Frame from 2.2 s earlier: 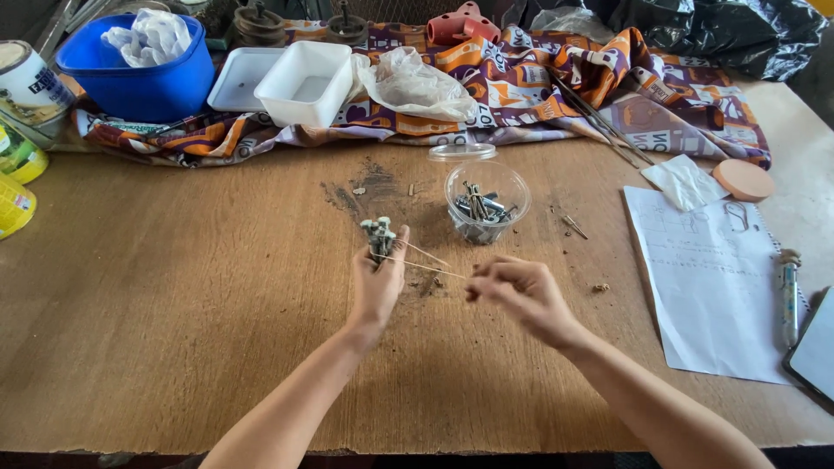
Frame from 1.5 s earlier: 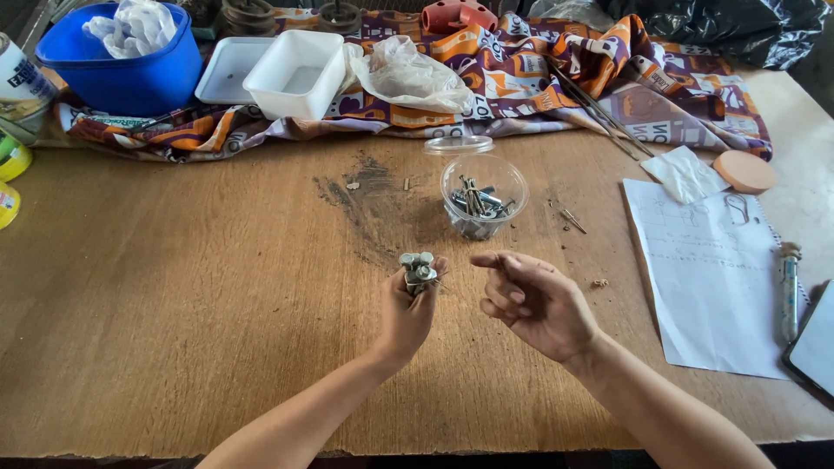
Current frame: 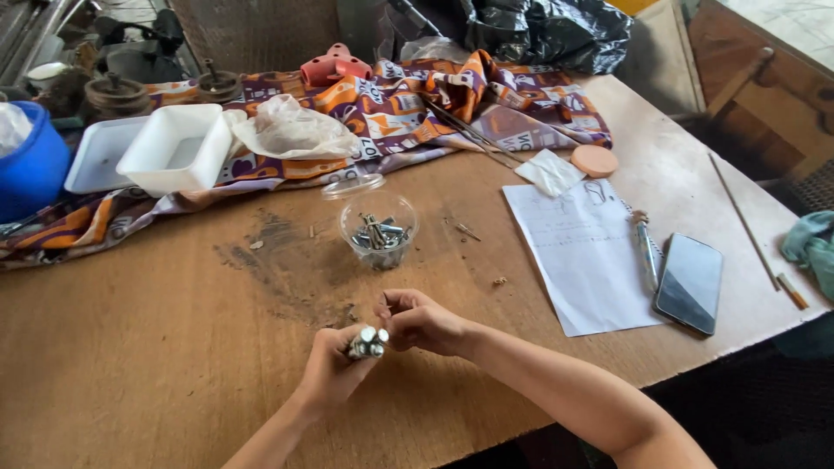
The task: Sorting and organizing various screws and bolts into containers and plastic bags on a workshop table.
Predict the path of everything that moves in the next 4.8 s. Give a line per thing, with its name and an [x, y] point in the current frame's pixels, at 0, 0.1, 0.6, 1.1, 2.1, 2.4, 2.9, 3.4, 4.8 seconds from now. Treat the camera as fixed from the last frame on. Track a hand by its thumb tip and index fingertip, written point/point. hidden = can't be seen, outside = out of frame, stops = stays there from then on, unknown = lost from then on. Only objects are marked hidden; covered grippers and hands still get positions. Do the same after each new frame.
bundle of long metal bolts: [366, 343] [377, 358] [379, 349] [389, 330] [369, 322] [355, 310] [352, 307] [365, 327] [373, 227]
left hand: [379, 350]/[365, 363] [391, 367]/[385, 376] [385, 354]/[374, 344] [380, 342]/[369, 340] [380, 328]/[373, 350] [374, 321]/[383, 320] [376, 334]/[361, 337] [363, 335]/[359, 325] [351, 321]/[336, 323]
right hand: [389, 335]/[392, 320] [380, 335]/[383, 323] [375, 326]/[374, 304] [382, 303]/[390, 280] [368, 373]/[347, 358] [375, 369]/[357, 341] [393, 305]/[389, 296] [366, 336]/[357, 316] [378, 231]/[391, 233]

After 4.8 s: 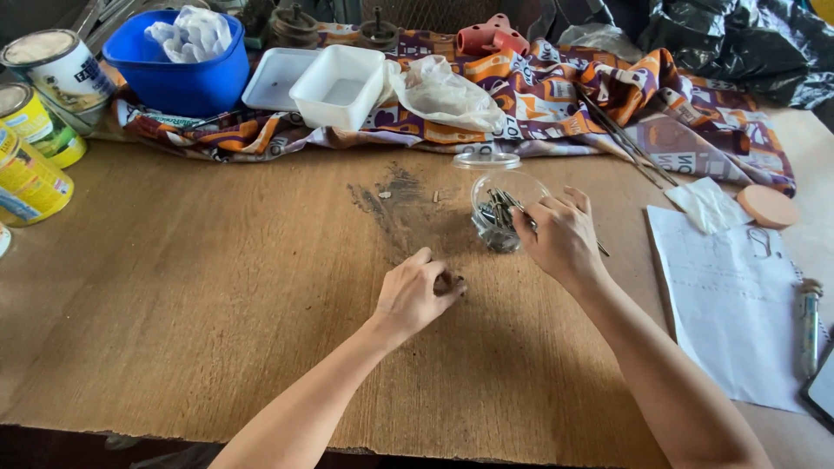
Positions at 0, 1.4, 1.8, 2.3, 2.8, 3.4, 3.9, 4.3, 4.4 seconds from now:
bundle of long metal bolts: [509, 208] [508, 241] stops
clear round lidded screw container: [503, 214] [503, 214] [503, 214] [503, 214] [503, 214] [503, 214] [503, 214] [510, 244] [510, 243]
left hand: [460, 292]/[444, 289] [455, 252]/[455, 250] [460, 266]/[455, 258] [463, 271]/[459, 262] [467, 279]/[463, 268] [469, 279]/[466, 267] [465, 278]/[461, 264] stops
right hand: [514, 214]/[523, 220] [537, 193]/[531, 182] [582, 189]/[587, 186] [586, 194]/[592, 189] [575, 216]/[584, 183] [539, 228]/[536, 209] [534, 185]/[546, 182] [540, 161]/[532, 166] [550, 155]/[537, 162]

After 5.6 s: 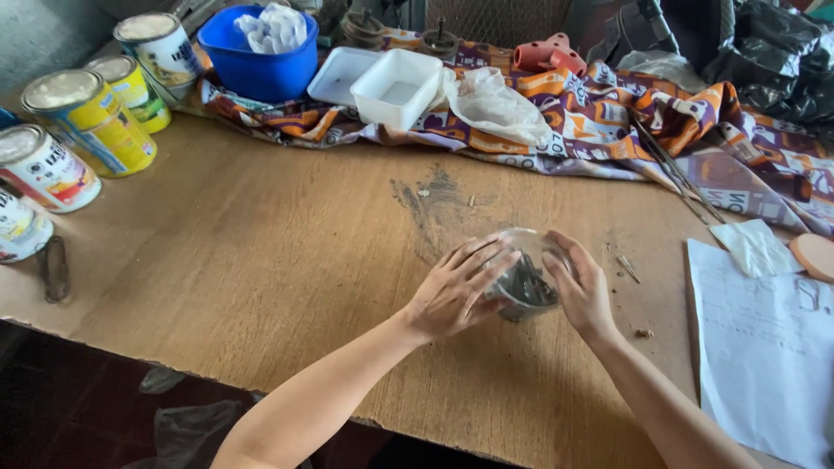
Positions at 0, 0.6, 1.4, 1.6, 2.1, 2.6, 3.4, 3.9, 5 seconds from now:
clear round lidded screw container: [525, 276] [527, 245] [530, 241] [565, 221] [542, 218] stops
blue plastic tub: [261, 55] [267, 50] [279, 32] [318, 129] [408, 281] [407, 290] [374, 285] [357, 280] [271, 208]
translucent white plastic bag: [271, 29] [271, 29] [296, 37] [338, 133] [391, 283] [460, 182] [515, 161] [481, 190] [462, 211]
cream plastic bag of screws: hidden hidden hidden hidden hidden [399, 128] [490, 94] [449, 174] hidden
left hand: [511, 301]/[518, 256] [285, 89]/[277, 40] [289, 123]/[293, 128] [319, 222]/[327, 218] [375, 370]/[377, 380] [369, 369]/[373, 381] [373, 383]/[379, 400] [369, 374]/[377, 384] [395, 272]/[387, 250]
right hand: [547, 256]/[551, 234] [503, 302]/[529, 261] [514, 294]/[537, 253] [545, 260]/[576, 227] [429, 283]/[428, 292] [487, 136]/[455, 126] [551, 73]/[548, 64] [508, 135]/[484, 111] [469, 235]/[485, 200]

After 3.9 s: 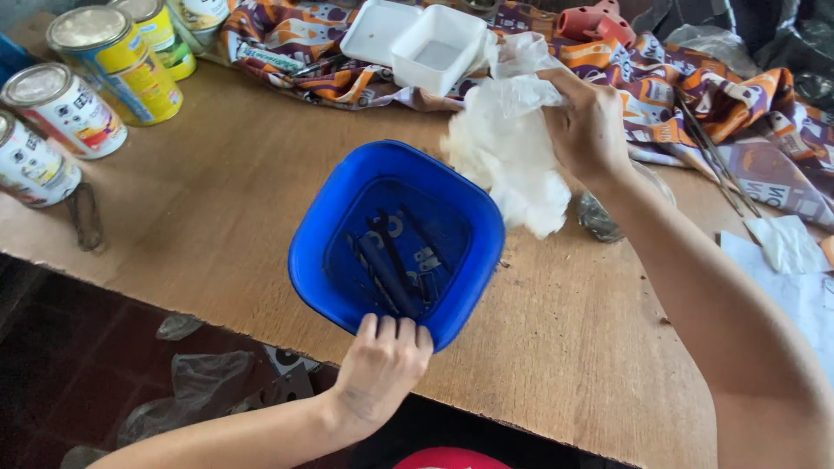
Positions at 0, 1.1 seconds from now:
blue plastic tub: [396, 245] [312, 167]
translucent white plastic bag: [524, 163] [504, 184]
left hand: [400, 335]/[407, 346] [430, 239]/[424, 217]
right hand: [561, 107]/[538, 79] [515, 209]/[535, 174]

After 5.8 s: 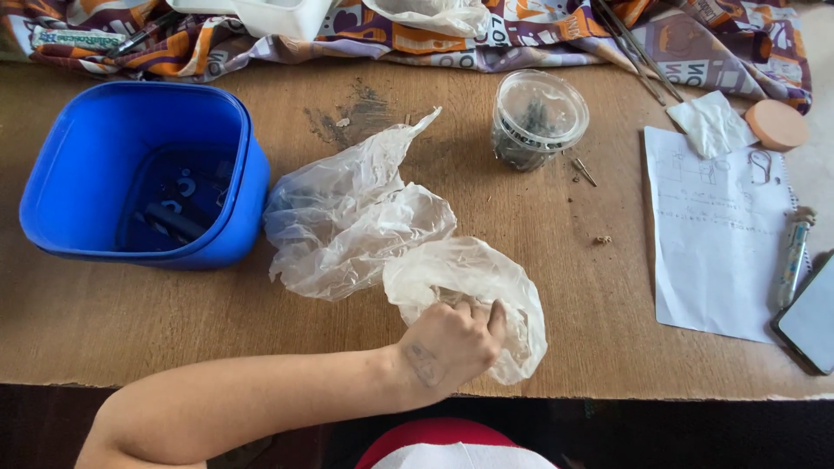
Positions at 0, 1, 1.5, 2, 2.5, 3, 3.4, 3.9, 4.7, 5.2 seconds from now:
cream plastic bag of screws: [469, 302] [494, 278] [499, 290] [500, 307] [505, 275] [498, 284] [498, 283] [503, 266] [499, 271] [511, 280]
small metal fastener: hidden hidden hidden hidden hidden hidden hidden hidden [550, 255] [626, 155]
left hand: [473, 323]/[488, 311] [455, 326]/[459, 314] [473, 336]/[479, 323] [455, 343]/[494, 308] [454, 326]/[481, 314] [469, 322]/[486, 300] [485, 343]/[488, 303] [490, 295]/[485, 298] [475, 293]/[487, 287] [472, 288]/[485, 286]
right hand: outside [509, 322]/[547, 298] [499, 315]/[514, 313] [545, 313]/[561, 331] [505, 322]/[505, 304] [534, 325]/[514, 326] [531, 313]/[517, 307] [516, 281]/[511, 268] [550, 265]/[540, 252] [637, 154]/[638, 142]

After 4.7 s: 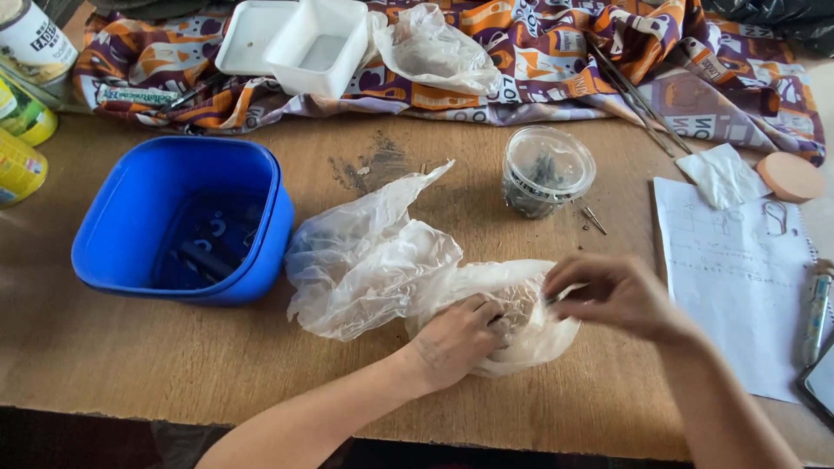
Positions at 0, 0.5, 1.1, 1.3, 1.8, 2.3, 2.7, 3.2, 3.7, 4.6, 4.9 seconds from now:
clear round lidded screw container: [546, 173] [546, 173] [546, 173] [546, 173] [546, 173] [546, 173] [546, 173] [541, 171] [548, 171] [532, 209] [528, 213]
translucent white plastic bag: [367, 258] [367, 258] [367, 258] [367, 258] [367, 258] [336, 203] [341, 201] [367, 225] [315, 183] [356, 208] [352, 221]
cream plastic bag of screws: [506, 313] [518, 322] [501, 294] [487, 298] [511, 253] [757, 170] [727, 178] stops
small metal fastener: [554, 300] [633, 201] [635, 194] [635, 194] [635, 194] [635, 194] [635, 194] hidden hidden hidden hidden
bunch of small screws: hidden hidden [479, 306] [477, 303] [467, 268] [401, 207] [446, 269] stops
left hand: [484, 333]/[495, 328] [481, 328]/[494, 327] [490, 319]/[496, 303] [489, 308]/[499, 295] [471, 281]/[465, 262] [403, 216]/[403, 202] [449, 283]/[457, 257] [418, 229]/[441, 240] [405, 219]/[359, 151] [423, 257]/[437, 230] [436, 272]/[461, 254]
right hand: [556, 309]/[546, 295] [644, 201]/[644, 190] [550, 262]/[531, 258] [514, 300]/[505, 294] [571, 258]/[563, 260] [743, 193]/[683, 191] [480, 281]/[464, 259] [537, 187]/[546, 172] [537, 206]/[562, 134] [563, 152]/[580, 115] [548, 180]/[566, 177]

